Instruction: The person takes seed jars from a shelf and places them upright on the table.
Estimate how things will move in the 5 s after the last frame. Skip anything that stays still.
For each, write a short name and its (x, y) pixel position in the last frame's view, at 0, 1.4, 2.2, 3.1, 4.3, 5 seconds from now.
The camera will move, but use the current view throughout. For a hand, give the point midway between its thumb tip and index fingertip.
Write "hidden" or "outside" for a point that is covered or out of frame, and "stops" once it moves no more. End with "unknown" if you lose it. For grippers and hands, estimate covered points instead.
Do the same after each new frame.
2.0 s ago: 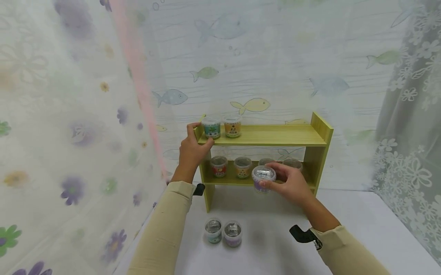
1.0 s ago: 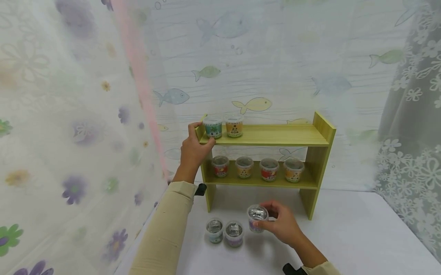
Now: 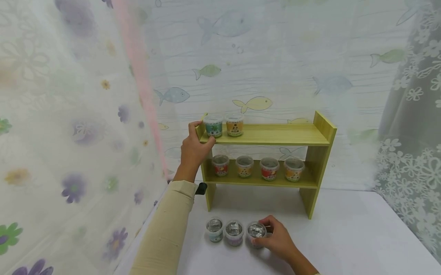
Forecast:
right hand: (253, 232) (252, 232) (252, 220) (250, 161) (235, 117) (237, 118)

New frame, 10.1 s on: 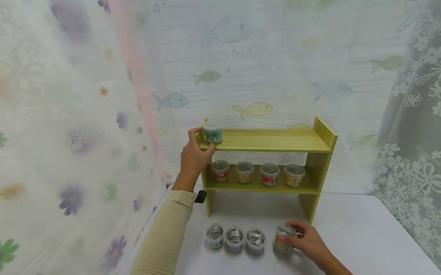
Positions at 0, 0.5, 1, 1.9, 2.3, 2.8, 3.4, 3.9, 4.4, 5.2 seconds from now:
right hand: (280, 231) (278, 237) (274, 238) (273, 232) (272, 224) (269, 217) (259, 196) (244, 163) (229, 145) (213, 126)

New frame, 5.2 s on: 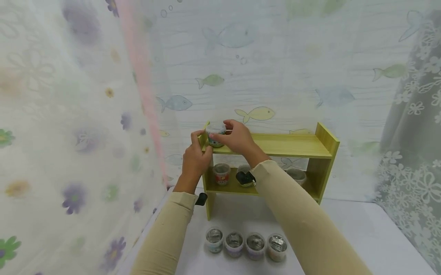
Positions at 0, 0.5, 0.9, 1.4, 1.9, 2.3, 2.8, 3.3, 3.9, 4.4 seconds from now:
teal-label seed jar: (216, 136) (220, 138) (232, 139) (233, 138) (240, 139) (246, 140) (253, 142) (263, 145) (288, 163) (311, 214)
right hand: (216, 128) (219, 130) (231, 131) (229, 129) (235, 131) (242, 132) (248, 134) (257, 136) (282, 157) (305, 205)

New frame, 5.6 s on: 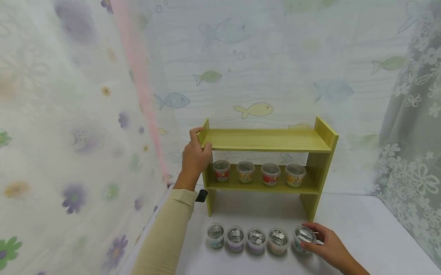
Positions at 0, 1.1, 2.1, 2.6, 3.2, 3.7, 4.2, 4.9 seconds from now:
right hand: (299, 233) (298, 235) (299, 184) (294, 172) (292, 168) (291, 169) (292, 170) (290, 177)

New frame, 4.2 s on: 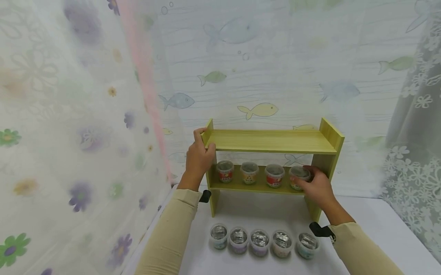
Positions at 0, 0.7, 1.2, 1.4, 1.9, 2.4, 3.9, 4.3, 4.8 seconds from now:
orange-label seed jar: (299, 177) (298, 184) (290, 190) (285, 195) (276, 201) (265, 211) (228, 241) (222, 249) (217, 257)
right hand: (296, 172) (294, 178) (286, 187) (282, 191) (273, 198) (263, 206) (224, 239) (218, 248) (212, 257)

